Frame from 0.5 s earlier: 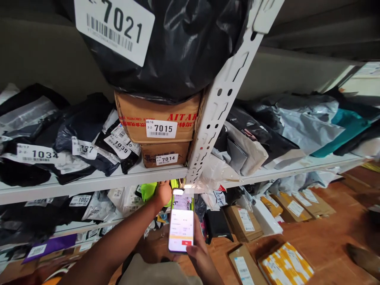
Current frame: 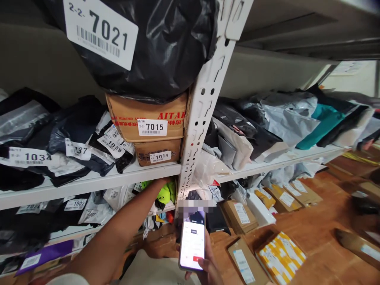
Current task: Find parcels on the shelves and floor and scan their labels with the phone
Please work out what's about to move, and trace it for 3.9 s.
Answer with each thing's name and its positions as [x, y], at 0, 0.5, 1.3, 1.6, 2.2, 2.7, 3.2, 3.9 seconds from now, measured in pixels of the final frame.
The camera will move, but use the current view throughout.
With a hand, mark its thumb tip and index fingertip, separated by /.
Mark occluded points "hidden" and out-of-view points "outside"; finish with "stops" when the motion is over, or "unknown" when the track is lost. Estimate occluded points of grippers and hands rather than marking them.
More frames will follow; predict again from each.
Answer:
smartphone: [193, 239] [183, 241] [163, 206] [165, 205] [164, 205] [188, 223] [209, 232] outside
neon green mailer bag: hidden [155, 194] [142, 197] [144, 197] [144, 195] [151, 191] [160, 200] [143, 203]
neon green mailer bag: [172, 190] [172, 190] [172, 190] [172, 191] [171, 192] [171, 193] [170, 197] [163, 198]
right hand: [200, 258]/[200, 225] [187, 258]/[193, 223] [172, 210]/[171, 193] [175, 207]/[172, 192] [170, 216]/[174, 192] [194, 243]/[195, 208] [215, 242]/[214, 217] outside/[160, 271]

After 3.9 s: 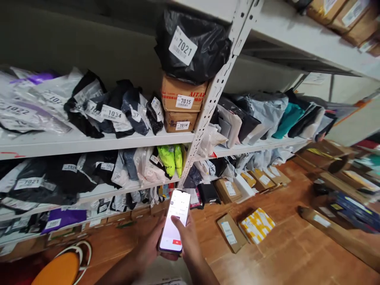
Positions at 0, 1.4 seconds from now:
smartphone: [176, 222] [191, 253]
right hand: [173, 216]/[178, 203] [199, 258]/[197, 245]

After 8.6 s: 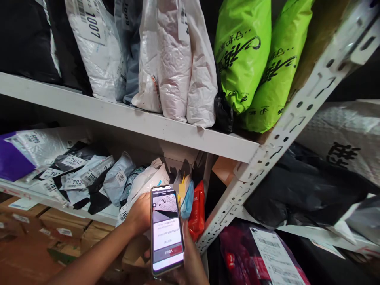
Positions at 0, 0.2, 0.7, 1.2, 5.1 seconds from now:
smartphone: [166, 230] [165, 234] [153, 264] [152, 268] [138, 231]
small black mailer bag: [172, 174] [172, 174] [172, 174] [172, 174] [166, 181]
left hand: [167, 211]/[166, 203] [165, 210]/[165, 204] [162, 205]/[161, 208] [161, 209]/[161, 208] [167, 196]/[176, 194]
right hand: [185, 219]/[154, 231] [183, 225]/[165, 217] [162, 255]/[167, 226] outside/[159, 237] [148, 233]/[152, 218]

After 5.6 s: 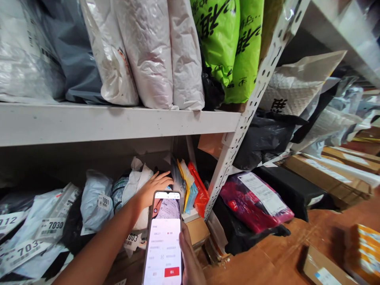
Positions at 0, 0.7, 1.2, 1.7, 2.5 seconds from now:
smartphone: [166, 241] [171, 244] [183, 240] [179, 240] [172, 238]
small black mailer bag: [160, 178] [160, 186] [160, 193] [159, 191] [158, 181]
left hand: [169, 191]/[174, 185] [164, 190]/[173, 186] [161, 187]/[172, 185] [160, 189]/[172, 185] [167, 191]/[173, 186]

